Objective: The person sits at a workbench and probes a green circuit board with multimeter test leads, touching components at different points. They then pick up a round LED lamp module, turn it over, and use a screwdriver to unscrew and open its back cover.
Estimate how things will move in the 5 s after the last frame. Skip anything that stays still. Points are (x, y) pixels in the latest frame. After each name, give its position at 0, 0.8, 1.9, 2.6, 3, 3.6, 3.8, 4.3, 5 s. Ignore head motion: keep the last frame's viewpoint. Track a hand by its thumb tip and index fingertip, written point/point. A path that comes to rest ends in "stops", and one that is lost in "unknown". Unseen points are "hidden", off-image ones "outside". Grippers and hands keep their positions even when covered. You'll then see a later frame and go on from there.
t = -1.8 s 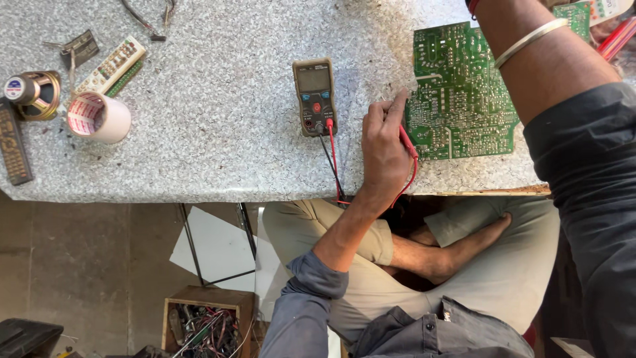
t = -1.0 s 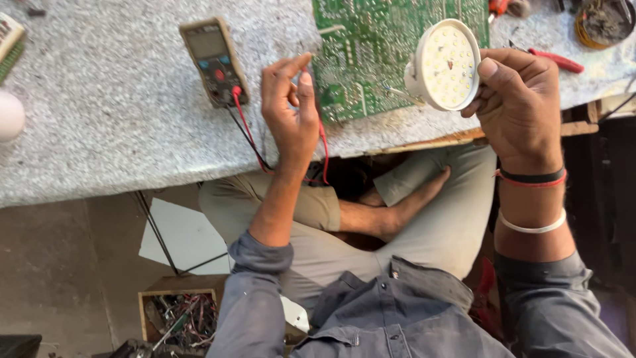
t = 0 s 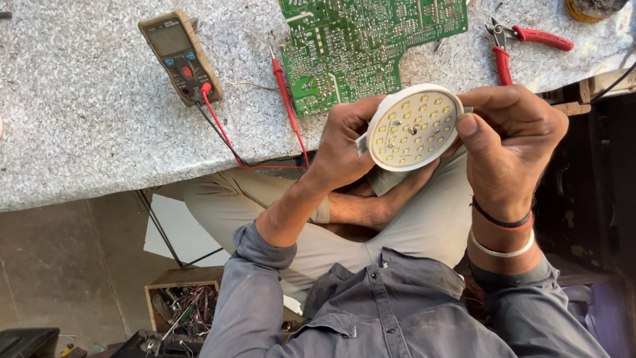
round white LED lamp: (414, 127) (425, 93) (382, 73) (408, 102) (417, 118) (413, 122) (411, 118) (412, 117) (417, 119)
left hand: (404, 137)/(410, 112) (404, 129)/(384, 53) (392, 116)/(375, 75) (403, 121)/(386, 82) (405, 128)/(396, 89) (398, 134)/(386, 93) (395, 132)/(385, 91) (397, 131)/(387, 90) (405, 128)/(398, 92)
right hand: (465, 112)/(464, 106) (471, 77)/(468, 75) (397, 124)/(394, 123) (424, 112)/(410, 106) (424, 116)/(405, 106) (423, 116)/(404, 105) (425, 113)/(405, 100) stops

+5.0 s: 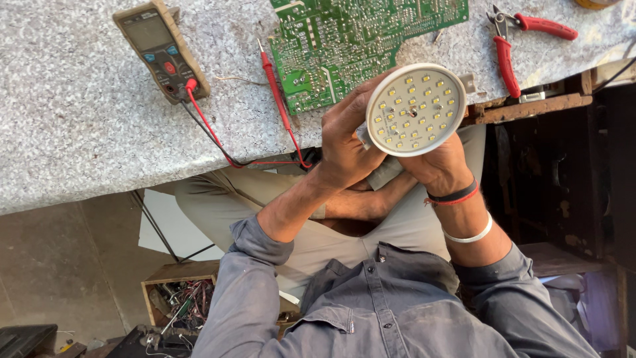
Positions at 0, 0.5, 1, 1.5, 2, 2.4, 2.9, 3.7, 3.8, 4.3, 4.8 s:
round white LED lamp: (415, 110) (415, 109) (495, 135) (563, 157) (560, 139) (558, 137) (554, 135) (558, 135) (562, 134) stops
left hand: (403, 120)/(395, 82) (407, 123)/(395, 80) (497, 145)/(499, 102) (563, 146)/(568, 132) (554, 115)/(564, 121) (551, 114)/(562, 119) (544, 111)/(555, 119) (547, 116)/(558, 121) (550, 114)/(561, 121) (549, 111)/(568, 120) (545, 107)/(567, 118)
right hand: (424, 105)/(406, 91) (421, 108)/(402, 97) (526, 110)/(505, 100) (597, 113)/(593, 110) (595, 83)/(604, 83) (593, 81)/(600, 81) (593, 80)/(607, 86) (591, 78)/(601, 83) (594, 75)/(600, 78) (590, 74)/(598, 73) (596, 71)/(606, 75)

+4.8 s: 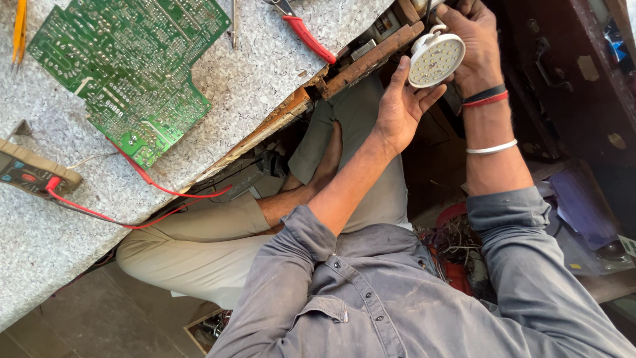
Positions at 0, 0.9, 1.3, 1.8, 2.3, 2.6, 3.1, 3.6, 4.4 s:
round white LED lamp: (436, 60) (427, 56) (425, 75) (279, 123) (162, 131) (163, 132) (163, 131) (160, 126) (163, 124)
left hand: (402, 46)/(438, 42) (388, 44)/(435, 38) (378, 61)/(430, 67) (218, 117)/(276, 101) (149, 161)/(126, 123) (151, 154)/(137, 124) (154, 150)/(140, 121) (163, 159)/(137, 122) (173, 163)/(135, 120)
right hand: outside outside (450, 25)/(469, 28) (319, 121)/(314, 65) (202, 129)/(171, 75) (202, 139)/(167, 85) (193, 136)/(169, 88) (190, 134)/(168, 82) (197, 136)/(171, 73)

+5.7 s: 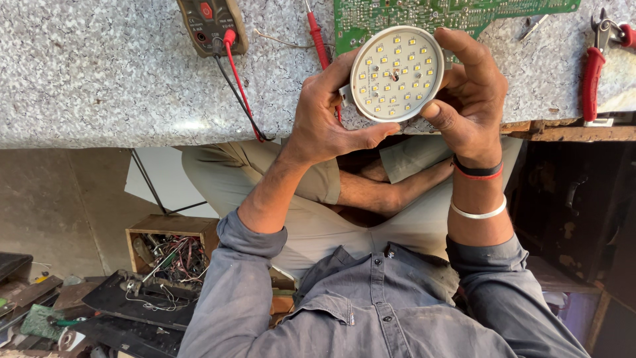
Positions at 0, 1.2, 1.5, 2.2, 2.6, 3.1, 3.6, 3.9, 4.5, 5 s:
round white LED lamp: (396, 75) (403, 112) (400, 109) (401, 76) (403, 71) (426, 89) stops
red-handled screwdriver: (536, 26) (536, 26) (536, 26) hidden hidden hidden hidden (541, 68) (542, 60) (536, 59)
left hand: (392, 134)/(380, 53) (404, 120)/(387, 46) (401, 121)/(387, 47) (371, 106)/(377, 45) (396, 106)/(384, 53) (400, 90)/(393, 58) (421, 136)/(412, 59) (420, 135)/(415, 63) stops
right hand: (421, 111)/(445, 34) (418, 95)/(437, 98) (416, 97)/(435, 92) (435, 86)/(439, 40) (542, 45)/(525, 44) unknown

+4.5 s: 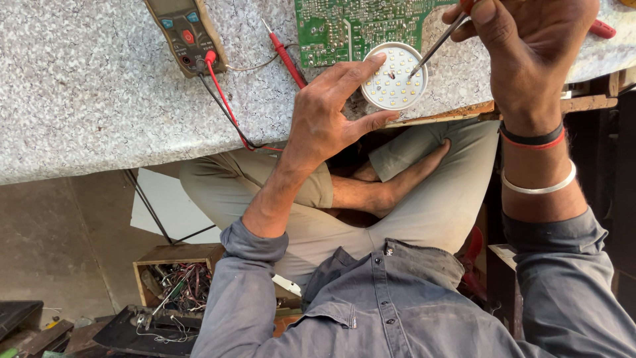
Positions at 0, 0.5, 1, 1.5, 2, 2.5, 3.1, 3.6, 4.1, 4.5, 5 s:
red-handled screwdriver: (461, 17) (460, 21) (455, 32) (461, 19) (456, 22) (460, 27) (478, 27) (471, 22) (462, 25) (457, 27) (457, 29)
right hand: (481, 27)/(482, 3) (454, 24)/outside (487, 27)/(459, 17) (510, 9)/(451, 22) (516, 5)/(444, 19) (526, 12)/(457, 25) outside/(477, 25) outside/(466, 28) unknown

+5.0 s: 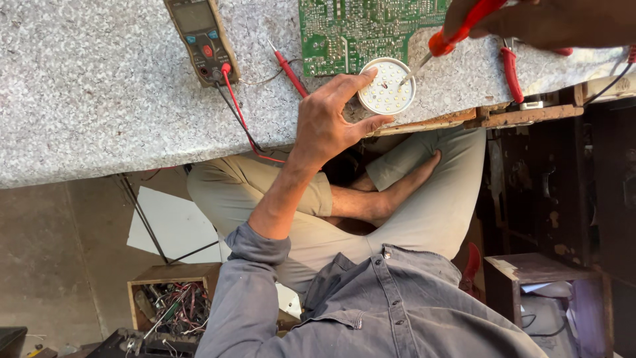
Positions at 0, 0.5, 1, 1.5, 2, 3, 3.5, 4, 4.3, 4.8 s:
round white LED lamp: (386, 87) (387, 87) (388, 88) (396, 89) (394, 89) (383, 86) (383, 86) (396, 90) (395, 96) (403, 98)
red-handled screwdriver: (440, 44) (436, 39) (434, 43) (442, 44) (447, 43) (437, 30) (421, 40) (399, 55) (397, 49) (407, 45)
green circuit board: (370, 27) (370, 27) (370, 27) (370, 27) (370, 27) (370, 27) (370, 27) (357, 32) (348, 36) (356, 25)
red multimeter test probe: (290, 74) (290, 74) (290, 74) (290, 74) (290, 74) (290, 74) (295, 79) (301, 86) (307, 82) (310, 80)
left hand: (391, 123)/(372, 70) (391, 123)/(372, 72) (406, 111)/(385, 62) (408, 89)/(403, 80) (404, 90)/(400, 84) (289, 30)/(280, 34) (352, 60)/(338, 38) (408, 123)/(391, 65) (406, 122)/(393, 83) (410, 126)/(403, 85)
right hand: (450, 52)/(465, 39) (450, 39)/(454, 23) (451, 39)/(457, 33) (466, 52)/(466, 38) (474, 39)/(476, 19) (452, 34)/(450, 19) unknown

